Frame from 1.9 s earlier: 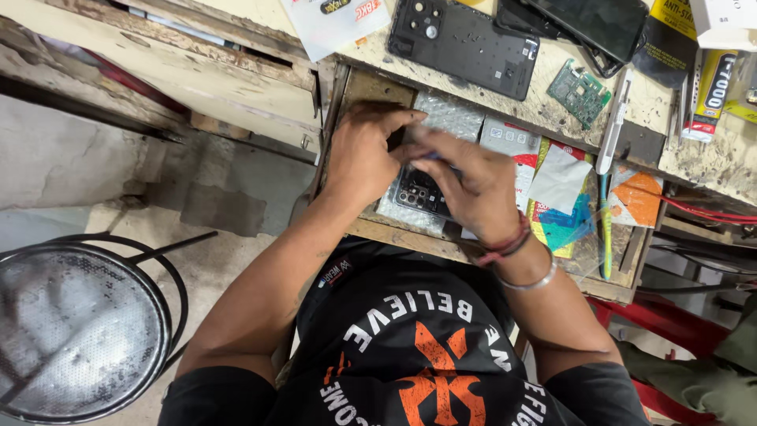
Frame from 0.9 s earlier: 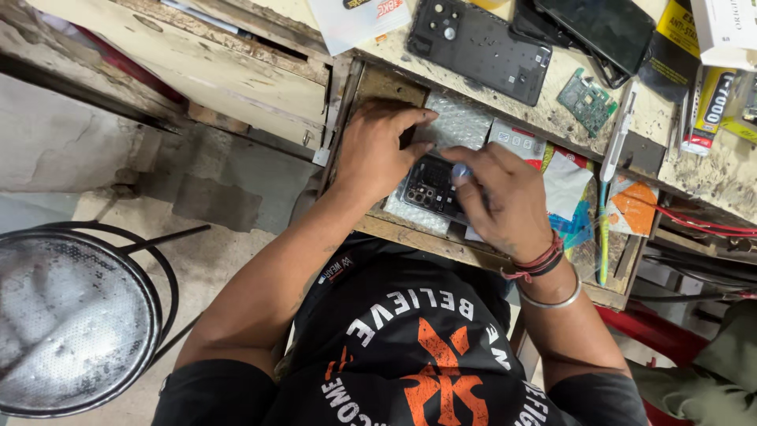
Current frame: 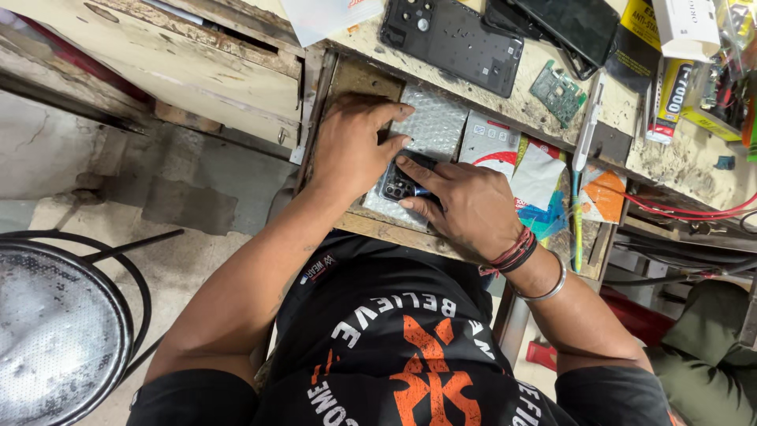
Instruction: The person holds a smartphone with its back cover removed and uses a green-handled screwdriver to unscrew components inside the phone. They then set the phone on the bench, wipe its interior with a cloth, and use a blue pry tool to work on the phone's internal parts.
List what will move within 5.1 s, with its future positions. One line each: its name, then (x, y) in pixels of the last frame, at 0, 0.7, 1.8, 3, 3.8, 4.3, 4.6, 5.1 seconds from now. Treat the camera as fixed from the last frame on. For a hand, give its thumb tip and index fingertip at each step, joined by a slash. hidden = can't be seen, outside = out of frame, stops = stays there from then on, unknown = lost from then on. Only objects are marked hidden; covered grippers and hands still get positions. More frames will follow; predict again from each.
blue precision screwdriver: (422, 191) (425, 184) (442, 177) (515, 103) (467, 137) (461, 140) stops
left hand: (407, 141)/(407, 109) (410, 139)/(408, 109) (410, 139)/(409, 108) (425, 136)/(416, 100) (415, 134)/(409, 121) (413, 139)/(406, 124) (411, 141)/(405, 125) (409, 144)/(403, 130)
right hand: (403, 206)/(402, 160) (416, 192)/(404, 160) (439, 181)/(425, 156) (516, 101)/(517, 95) (472, 138)/(471, 133) (464, 141)/(461, 135) (460, 142)/(457, 136) (450, 145)/(452, 138)

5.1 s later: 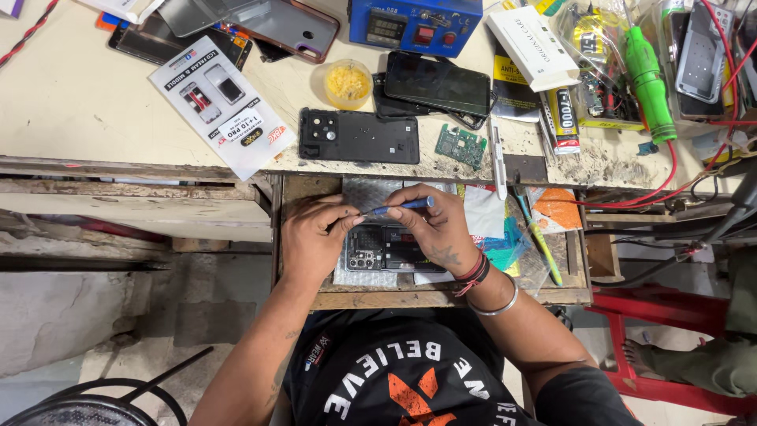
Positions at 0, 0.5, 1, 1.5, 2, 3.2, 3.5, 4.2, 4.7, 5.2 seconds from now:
blue precision screwdriver: (396, 207) (420, 201) (377, 233) hidden hidden hidden hidden hidden hidden (455, 127)
left hand: (361, 219)/(352, 210) (363, 221)/(354, 194) (365, 222)/(359, 197) (356, 228)/(352, 205) (345, 231)/(342, 212) (342, 228)/(337, 212) (342, 227)/(333, 214) (348, 227)/(341, 209) (344, 227)/(342, 208) (357, 225)/(345, 200)
right hand: (391, 211)/(393, 205) (412, 206)/(437, 174) (374, 239)/(381, 210) (371, 268)/(341, 259) (338, 276)/(311, 264) (340, 271)/(316, 257) (341, 271)/(316, 258) (344, 271)/(316, 264) (352, 261)/(345, 228) (440, 132)/(481, 91)

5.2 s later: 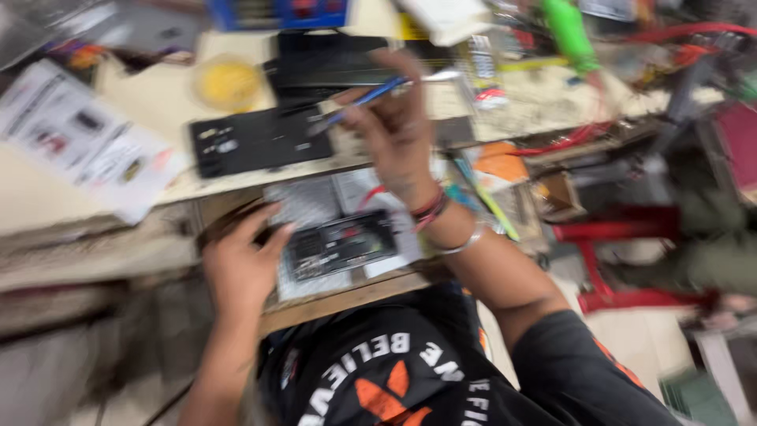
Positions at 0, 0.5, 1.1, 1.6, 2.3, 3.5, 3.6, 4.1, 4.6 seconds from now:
blue precision screwdriver: (361, 101) (317, 91) (321, 117) (323, 172) (321, 187) (334, 221) (334, 232) (322, 243) (304, 258)
left hand: (293, 227)/(274, 204) (294, 223)/(279, 201) (294, 220)/(274, 197) (294, 221)/(280, 205) (293, 221)/(281, 213) (302, 224)/(285, 202) stops
right hand: (347, 110)/(378, 55) (302, 98)/(330, 61) (307, 123)/(335, 85) (317, 179)/(333, 140) (310, 196)/(323, 159) (328, 231)/(334, 187) (328, 241)/(330, 198) (317, 254)/(314, 220) (312, 269)/(287, 252)

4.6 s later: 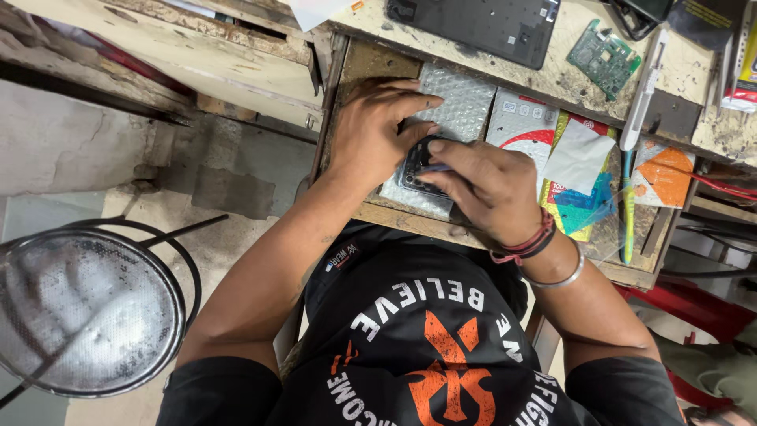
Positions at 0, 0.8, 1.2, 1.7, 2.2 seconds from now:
blue precision screwdriver: (435, 168) (429, 170) (425, 171) (501, 93) outside
right hand: (433, 183)/(426, 153) (426, 184)/(422, 154) (423, 181)/(422, 153) (424, 179)/(428, 143) outside

